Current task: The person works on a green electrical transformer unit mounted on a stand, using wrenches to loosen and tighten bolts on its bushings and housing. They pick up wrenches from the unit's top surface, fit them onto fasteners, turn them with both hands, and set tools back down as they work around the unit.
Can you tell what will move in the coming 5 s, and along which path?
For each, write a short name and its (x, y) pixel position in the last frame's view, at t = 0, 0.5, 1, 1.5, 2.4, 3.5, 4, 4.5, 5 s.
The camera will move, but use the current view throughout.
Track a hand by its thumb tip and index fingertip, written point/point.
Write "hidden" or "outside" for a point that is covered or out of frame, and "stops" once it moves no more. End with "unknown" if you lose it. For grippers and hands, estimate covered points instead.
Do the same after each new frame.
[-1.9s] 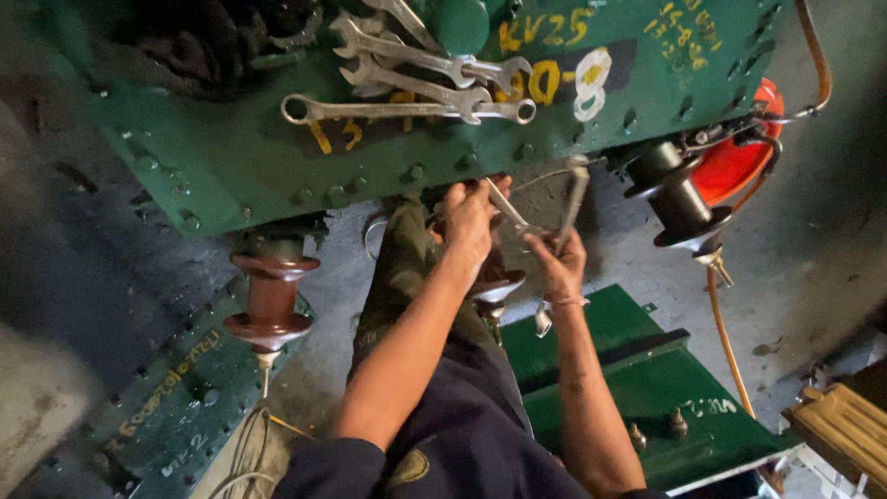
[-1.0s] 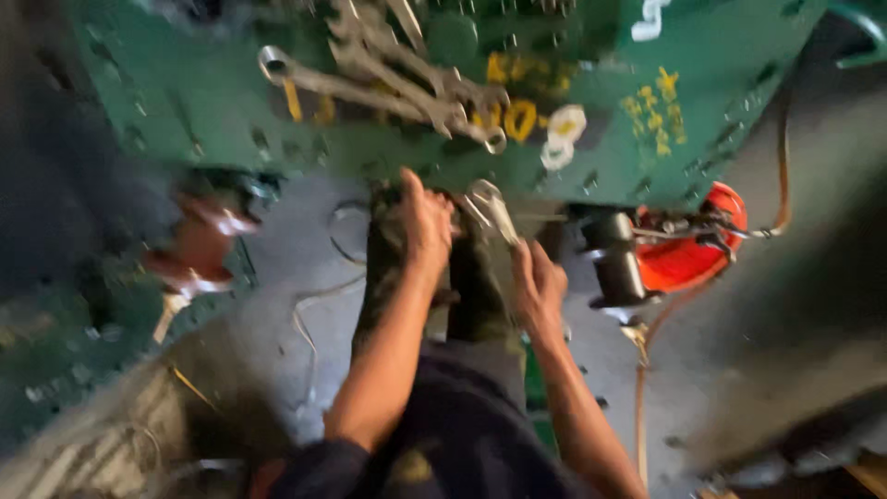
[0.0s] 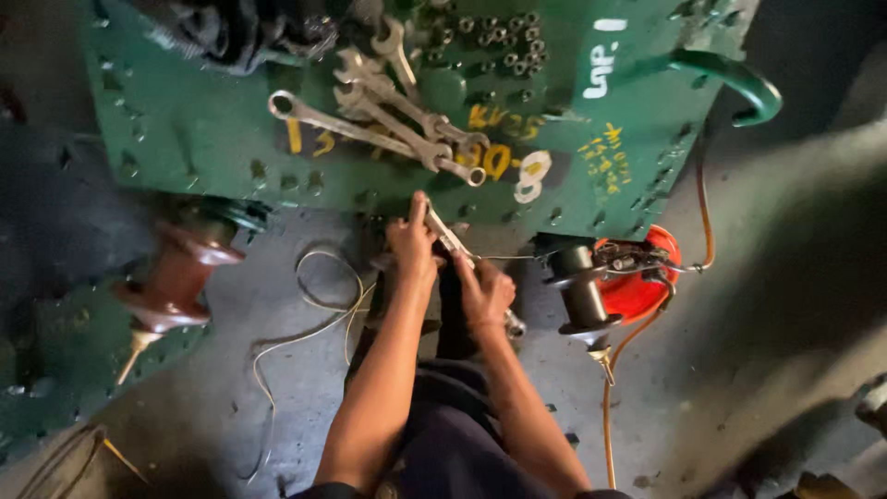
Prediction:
long double ring spanner: (468, 263) (468, 258) (470, 248) (501, 206) (577, 159) (573, 131) (546, 128) stops
open-end wrench: (443, 238) (441, 241) (453, 239) (458, 239) (459, 232) (467, 232) stops
left hand: (420, 188)/(420, 200) (414, 187)/(418, 213) (419, 193)/(420, 199) (422, 190)/(420, 193) (401, 192)/(408, 185) (413, 191)/(417, 184) (418, 187)/(422, 184) stops
right hand: (463, 239)/(484, 258) (466, 251)/(472, 250) (465, 229)/(492, 242) (477, 206)/(509, 215) (573, 165)/(591, 158) (577, 146)/(595, 140) (450, 123)/(465, 111) (410, 90)/(410, 66) (411, 73)/(424, 65)

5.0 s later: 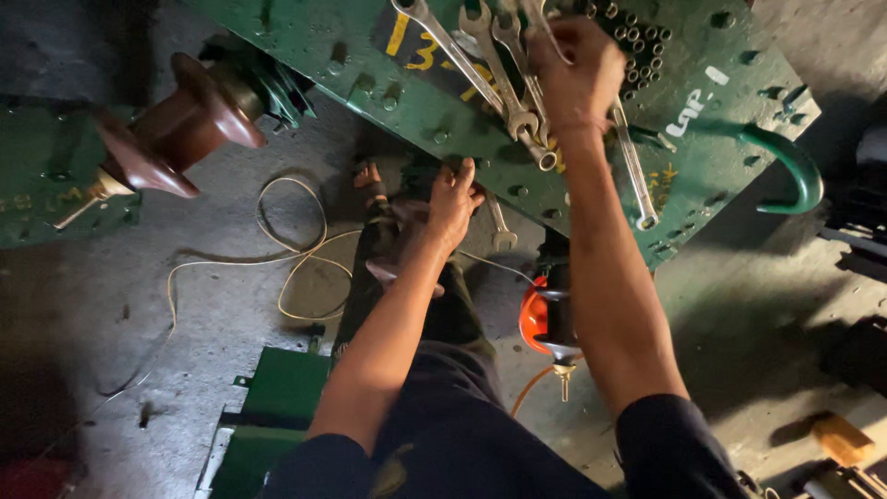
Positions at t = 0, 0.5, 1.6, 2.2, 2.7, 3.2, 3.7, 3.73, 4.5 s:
open-end wrench: (496, 216) (491, 221) hidden (484, 224) (480, 226) stops
small open-end wrench: (550, 39) (529, 212) (478, 212) (525, 172) (453, 201) (478, 214) (500, 205) (508, 202) (450, 206)
left hand: (472, 155)/(473, 153) (466, 158)/(468, 157) (462, 170)/(465, 162) (481, 177)/(469, 158) (451, 171)/(463, 180) (472, 179)/(468, 175) (477, 178)/(467, 168) (479, 178)/(467, 166) (437, 164)/(459, 172)
right hand: (538, 38)/(550, 36) (539, 230)/(538, 232) (476, 224)/(476, 232) (567, 172)/(557, 171) (425, 206)/(430, 207) (458, 227)/(453, 247) (523, 212)/(514, 218) (544, 208)/(532, 208) (417, 222)/(418, 225)

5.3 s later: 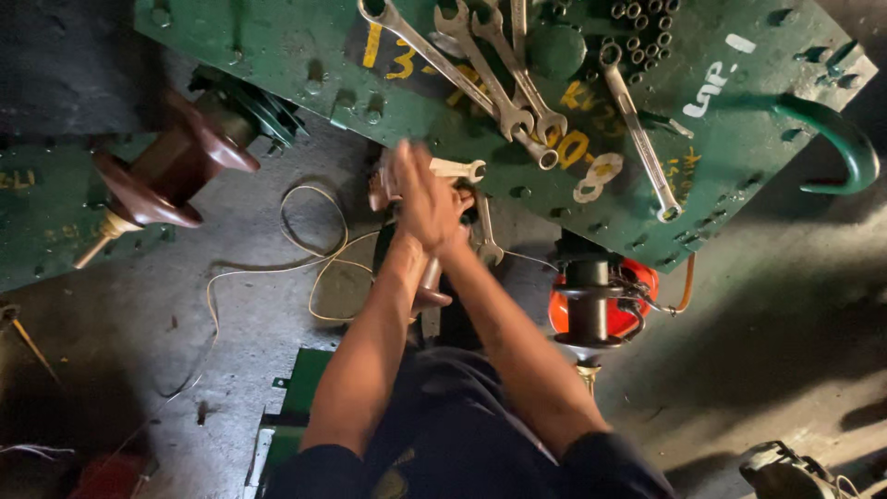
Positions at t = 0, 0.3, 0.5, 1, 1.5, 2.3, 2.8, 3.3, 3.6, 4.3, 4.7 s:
small open-end wrench: (441, 168) (500, 210) (526, 163) (494, 227) (479, 214) (472, 212) (519, 193) (441, 175) (507, 206) (499, 211) (496, 191)
left hand: (427, 156)/(453, 160) (452, 164)/(455, 172) (456, 166)/(460, 166) (450, 171)/(457, 172) (468, 170)/(467, 168) (474, 179)/(464, 184) (478, 182)/(472, 171) (435, 178)/(443, 166) (468, 175)/(463, 180) (457, 177)/(462, 173) (455, 175)/(461, 165)
right hand: (416, 157)/(413, 164) (513, 233)/(507, 240) (593, 149)/(566, 151) (482, 255)/(478, 261) (461, 231)/(459, 263) (447, 220)/(440, 247) (543, 196)/(538, 214) (418, 171)/(421, 164) (519, 236)/(514, 245) (509, 242)/(507, 254) (485, 112)/(454, 120)

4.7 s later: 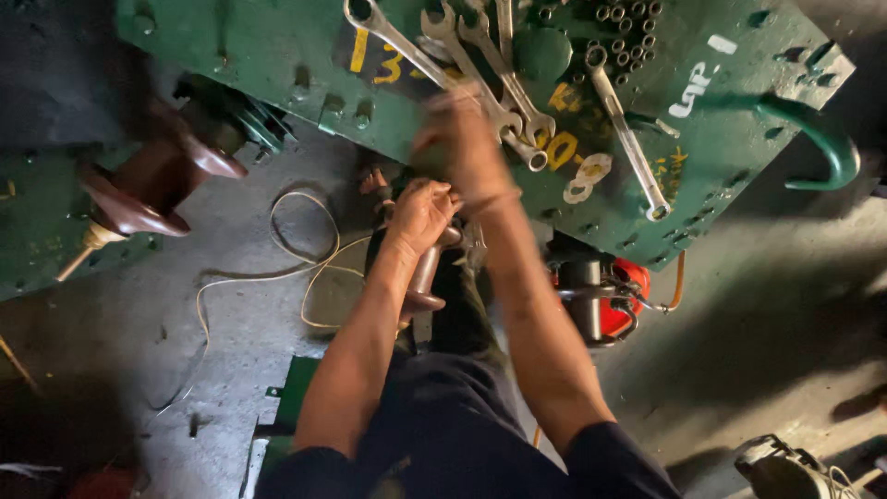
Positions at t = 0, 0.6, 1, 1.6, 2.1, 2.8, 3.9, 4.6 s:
open-end wrench: (478, 236) (475, 229) (477, 226) (478, 226) (476, 228) (488, 222) (546, 185) (553, 192)
small open-end wrench: (487, 193) (482, 155) (518, 188) (518, 190) (482, 217) (600, 176) stops
left hand: (445, 178)/(451, 168) (445, 175)/(450, 177) (448, 179)/(454, 170) (455, 184)/(455, 176) (460, 182)/(456, 170) (467, 176)/(463, 162) (468, 157)/(475, 134) (477, 156)/(497, 138)
right hand: (474, 114)/(443, 124) (496, 115)/(470, 111) (576, 185)/(555, 194) (574, 188)/(553, 192) (459, 250)/(465, 257) (548, 215)/(566, 206) (553, 210)/(554, 227) (560, 214)/(563, 204)

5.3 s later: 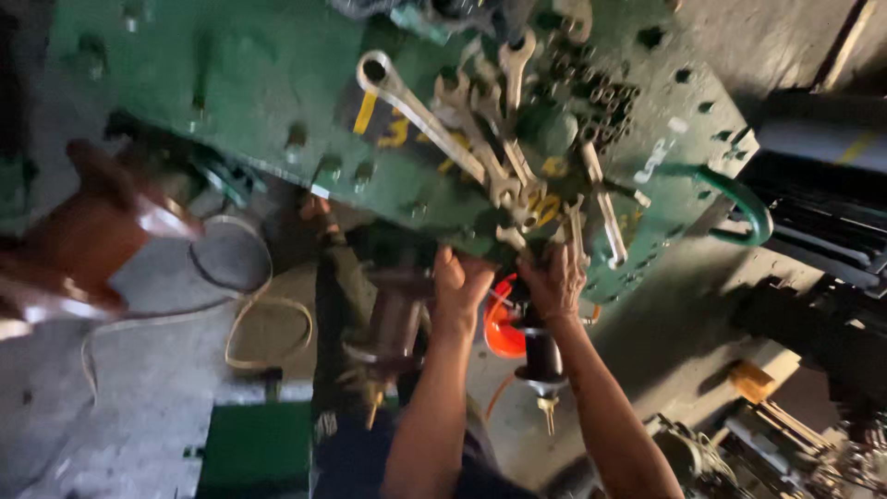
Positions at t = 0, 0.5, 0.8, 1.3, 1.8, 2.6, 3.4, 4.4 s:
left hand: (448, 220)/(464, 205) (453, 224)/(468, 212) (454, 229)/(468, 219) (475, 238)/(479, 219) (452, 231)/(468, 218) (457, 230)/(468, 216) (446, 226)/(463, 213) (480, 267)/(477, 262)
right hand: (520, 260)/(547, 254) (522, 264)/(549, 258) (525, 263)/(549, 255) (521, 263)/(548, 254) (519, 262)/(548, 256) (519, 263)/(547, 258) (516, 263)/(543, 260) (505, 254)/(527, 251)

